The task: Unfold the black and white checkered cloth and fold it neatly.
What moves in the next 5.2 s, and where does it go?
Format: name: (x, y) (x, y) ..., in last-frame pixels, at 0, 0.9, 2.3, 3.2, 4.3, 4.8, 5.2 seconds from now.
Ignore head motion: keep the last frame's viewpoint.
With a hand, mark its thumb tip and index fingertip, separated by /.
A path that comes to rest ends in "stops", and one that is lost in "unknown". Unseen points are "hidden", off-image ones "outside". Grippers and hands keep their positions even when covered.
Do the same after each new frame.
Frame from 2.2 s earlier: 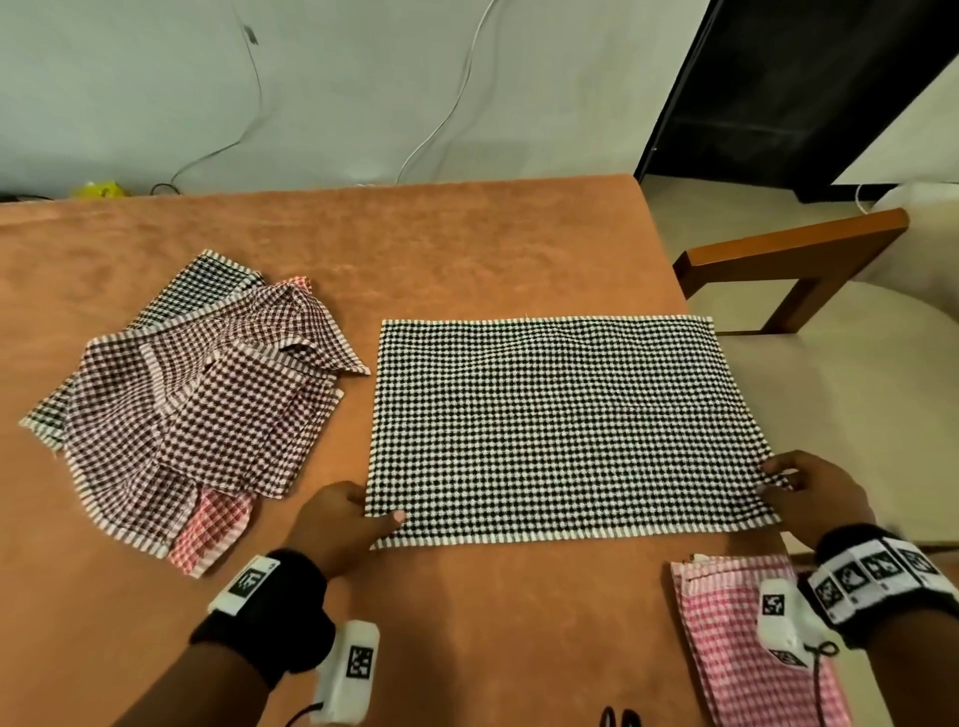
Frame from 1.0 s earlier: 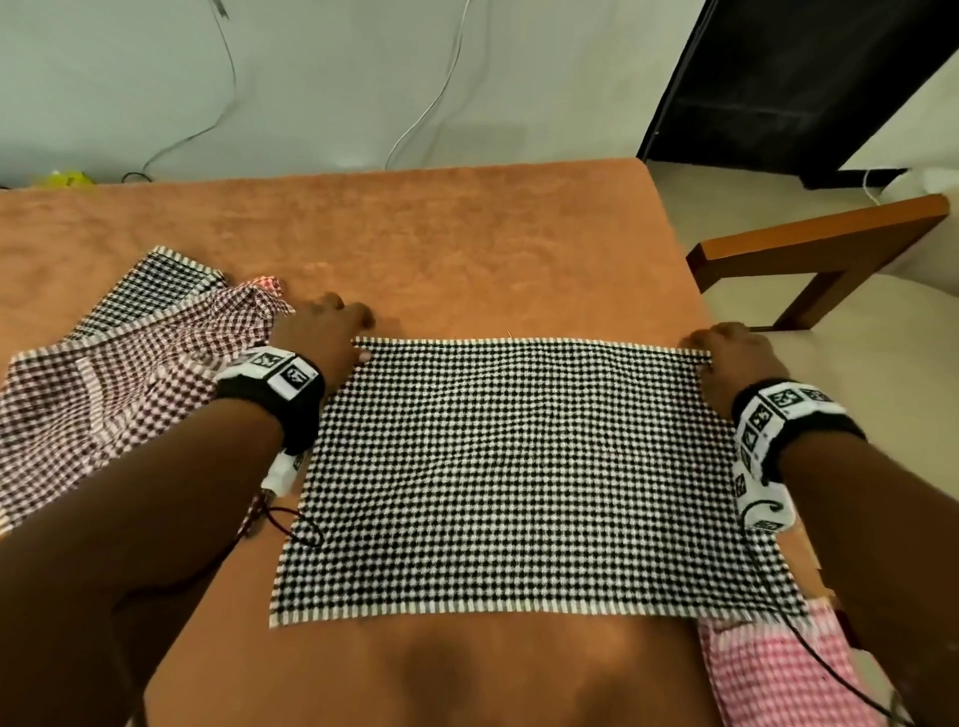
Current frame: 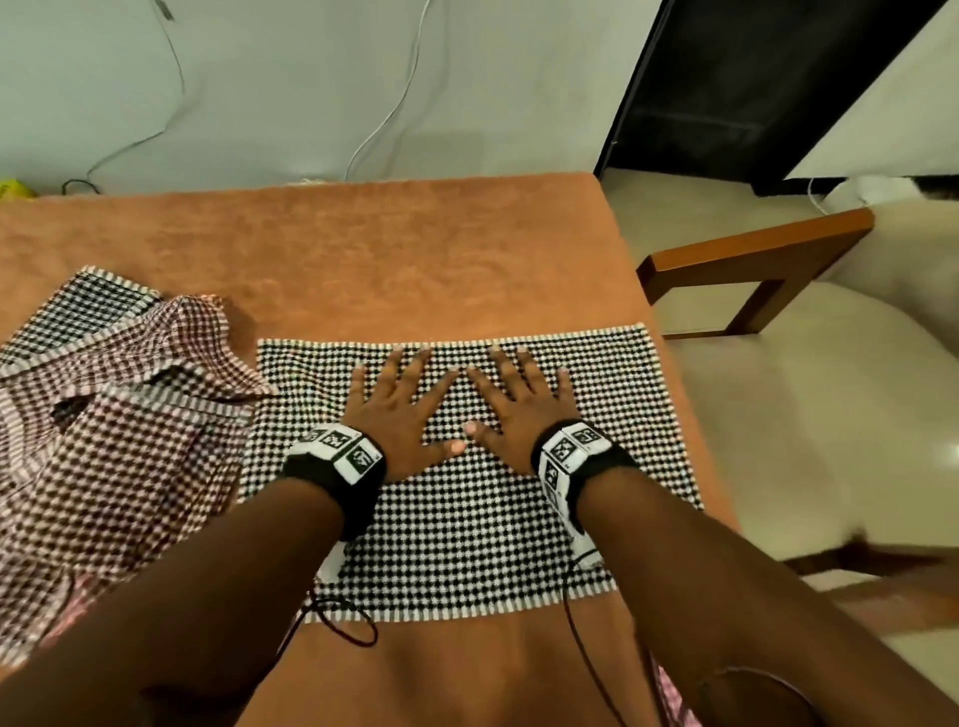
black and white checkered cloth: (468, 468) (468, 468) (468, 468) (468, 468) (519, 489) (461, 488) (440, 477)
left hand: (464, 442)/(451, 366) (262, 614)/(222, 572) (322, 593)/(298, 496) (654, 411)/(688, 386) (636, 343)/(642, 344) (562, 327)/(574, 334) (449, 320)/(463, 322)
right hand: (470, 425)/(475, 368) (605, 542)/(623, 473) (598, 510)/(622, 446) (747, 579)/(738, 576) (715, 568)/(712, 560) (683, 564)/(691, 569) (584, 598)/(590, 590)

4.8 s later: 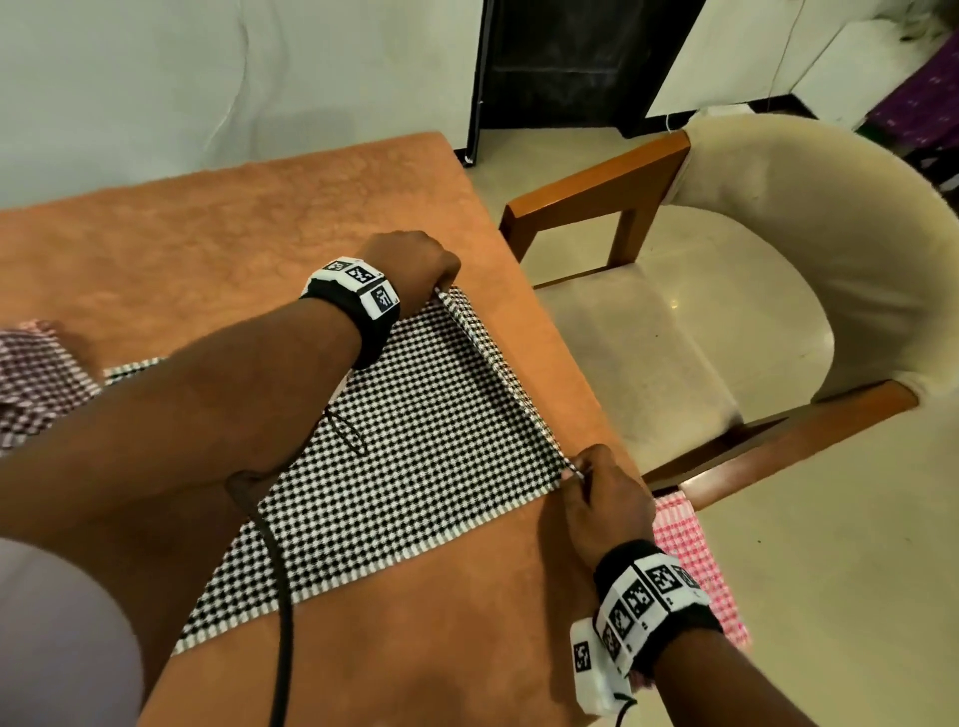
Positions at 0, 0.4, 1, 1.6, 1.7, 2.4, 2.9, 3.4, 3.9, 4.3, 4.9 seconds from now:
black and white checkered cloth: (360, 457) (331, 450) (268, 459) (268, 462) (294, 458) (267, 470) (305, 470) (349, 491) (322, 491) stops
left hand: (425, 283)/(440, 287) (305, 295)/(318, 294) (96, 342)/(116, 335) (86, 352)/(110, 360) (113, 354)/(122, 353) (142, 372)/(128, 353) (163, 372)/(160, 359) (380, 332)/(365, 322) (389, 407)/(414, 350) (366, 455)/(407, 388) (301, 452)/(301, 350)
right hand: (565, 472)/(572, 473) (469, 519)/(476, 512) (151, 654)/(166, 645) (102, 643)/(148, 640) (239, 567)/(254, 556) (362, 548)/(379, 549) (445, 555)/(452, 542) (469, 549)/(471, 536) (384, 525)/(406, 456) (332, 550)/(362, 473) (382, 596)/(416, 521)

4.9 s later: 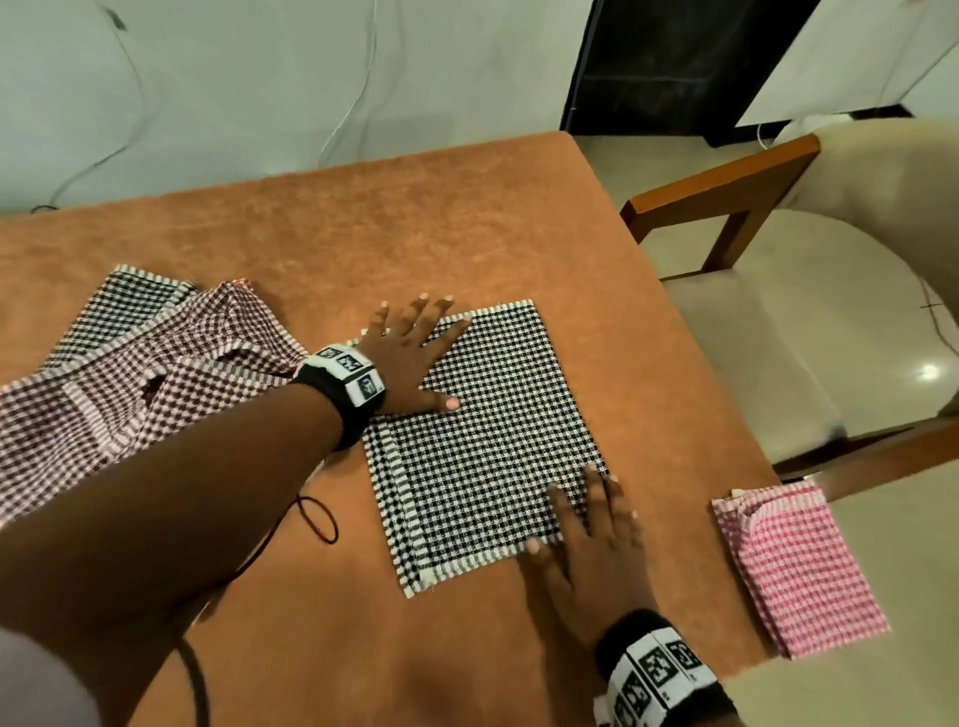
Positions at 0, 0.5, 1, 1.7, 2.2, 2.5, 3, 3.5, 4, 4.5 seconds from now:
black and white checkered cloth: (482, 439) (482, 439) (482, 439) (484, 449) (488, 510) (482, 476) (472, 455) stops
left hand: (454, 407)/(461, 318) (405, 443)/(395, 365) (398, 583)/(424, 555) (419, 597)/(431, 579) (402, 609)/(398, 599) (385, 461)/(382, 470) (385, 412)/(362, 395) (492, 495)/(458, 416) (436, 493)/(387, 419) (433, 476)/(416, 449)
right hand: (539, 535)/(558, 478) (608, 519)/(610, 478) (634, 525)/(600, 502) (626, 541)/(608, 533) (625, 540)/(612, 534) (572, 422)/(569, 422) (548, 383)/(552, 367) (458, 483)/(466, 418) (518, 451)/(530, 394) (560, 476)/(578, 447)

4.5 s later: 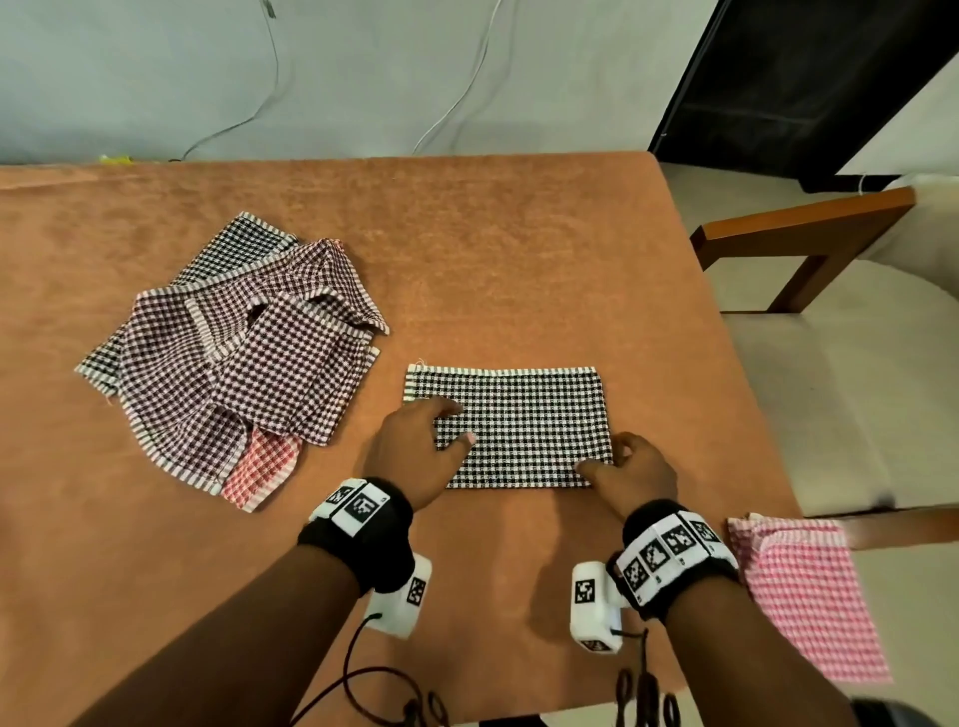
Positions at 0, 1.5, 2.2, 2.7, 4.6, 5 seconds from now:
black and white checkered cloth: (509, 427) (442, 418) (445, 424) (445, 426) (627, 185) (619, 190)
left hand: (470, 434)/(459, 408) (436, 445)/(446, 353) (447, 502)/(440, 374) (415, 466)/(393, 417) unknown
right hand: (584, 462)/(606, 441) (432, 453)/(446, 405) (443, 455)/(454, 392) (464, 459)/(485, 442) (632, 207)/(646, 208) (618, 250)/(641, 240)

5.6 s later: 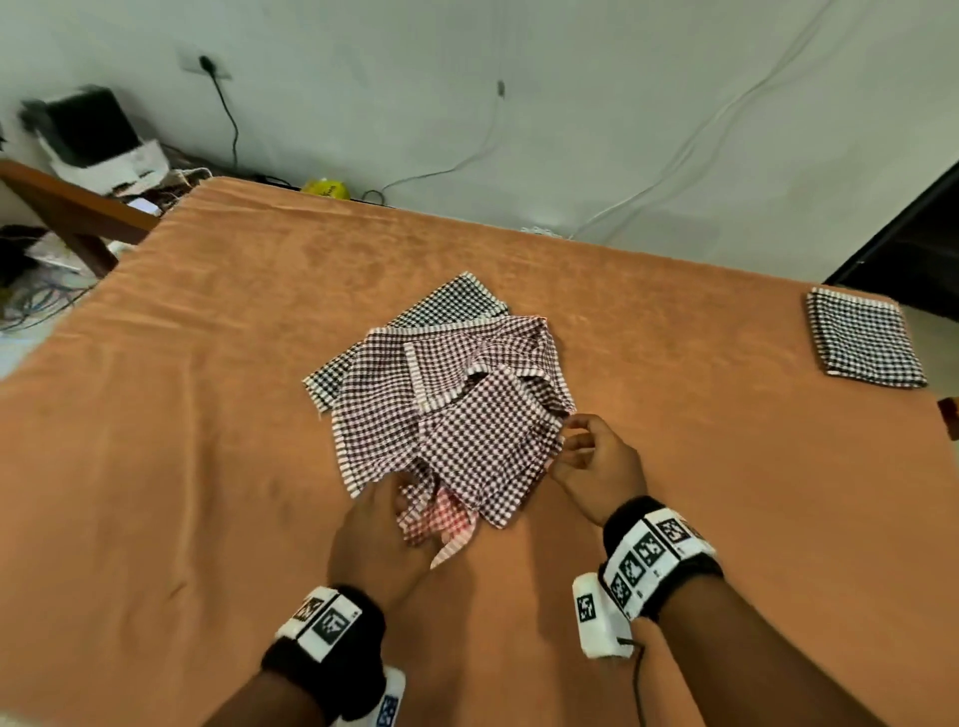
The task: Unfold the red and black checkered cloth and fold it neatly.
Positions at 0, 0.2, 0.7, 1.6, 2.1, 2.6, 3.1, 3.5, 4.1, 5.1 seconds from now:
large maroon checkered cloth: (427, 372) (427, 372) (427, 372) (427, 372) (427, 372) (414, 311) (443, 319) (478, 309) (410, 401) (550, 605)
small folded maroon checkered cloth: (489, 445) (490, 440) (451, 423) (388, 405) (394, 488) (383, 495) stops
red and white checkered cloth: (445, 523) (455, 507) hidden hidden (354, 404) stops
left hand: (452, 540)/(423, 483) (484, 544)/(424, 428) (420, 410)/(421, 392) (375, 375)/(380, 374) (357, 479)/(393, 451) (413, 350)/(401, 316) (410, 296)/(392, 289) (503, 268)/(495, 260) (537, 563)/(575, 466) (361, 634)/(373, 585)
right hand: (548, 464)/(561, 427) (510, 444)/(536, 374) (473, 417)/(500, 370) (471, 385)/(476, 364) (488, 466)/(479, 442) (494, 459)/(486, 453) (481, 485)/(478, 487) (523, 366)/(546, 272) (546, 509)/(572, 444) outside

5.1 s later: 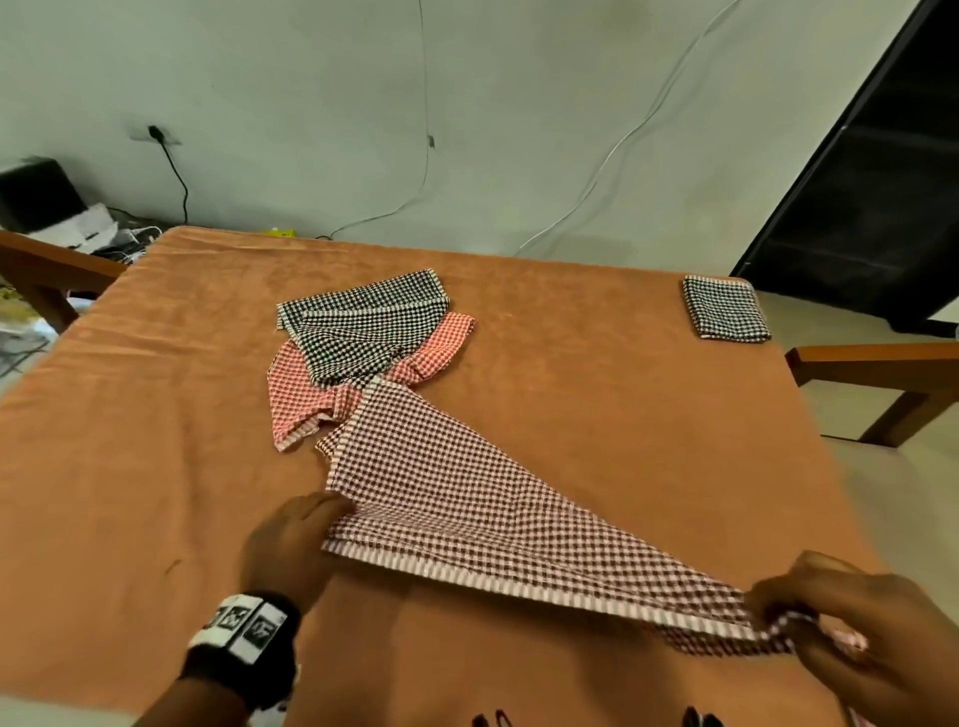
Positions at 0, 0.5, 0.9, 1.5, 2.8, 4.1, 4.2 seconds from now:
large maroon checkered cloth: (487, 517) (549, 507) (555, 502) (512, 473) (619, 398) (599, 478) (599, 478)
left hand: (337, 556)/(344, 526) (322, 501)/(361, 468) (339, 459)/(356, 440) (329, 403)/(332, 397) (433, 420)/(440, 409) (580, 539)/(573, 482) (558, 533)/(550, 470)
right hand: (805, 646)/(742, 599) (812, 549)/(783, 535) (768, 521)/(742, 509) (704, 475)/(685, 464) (884, 514)/(858, 511) (577, 525)/(594, 482) (620, 527)/(640, 487)

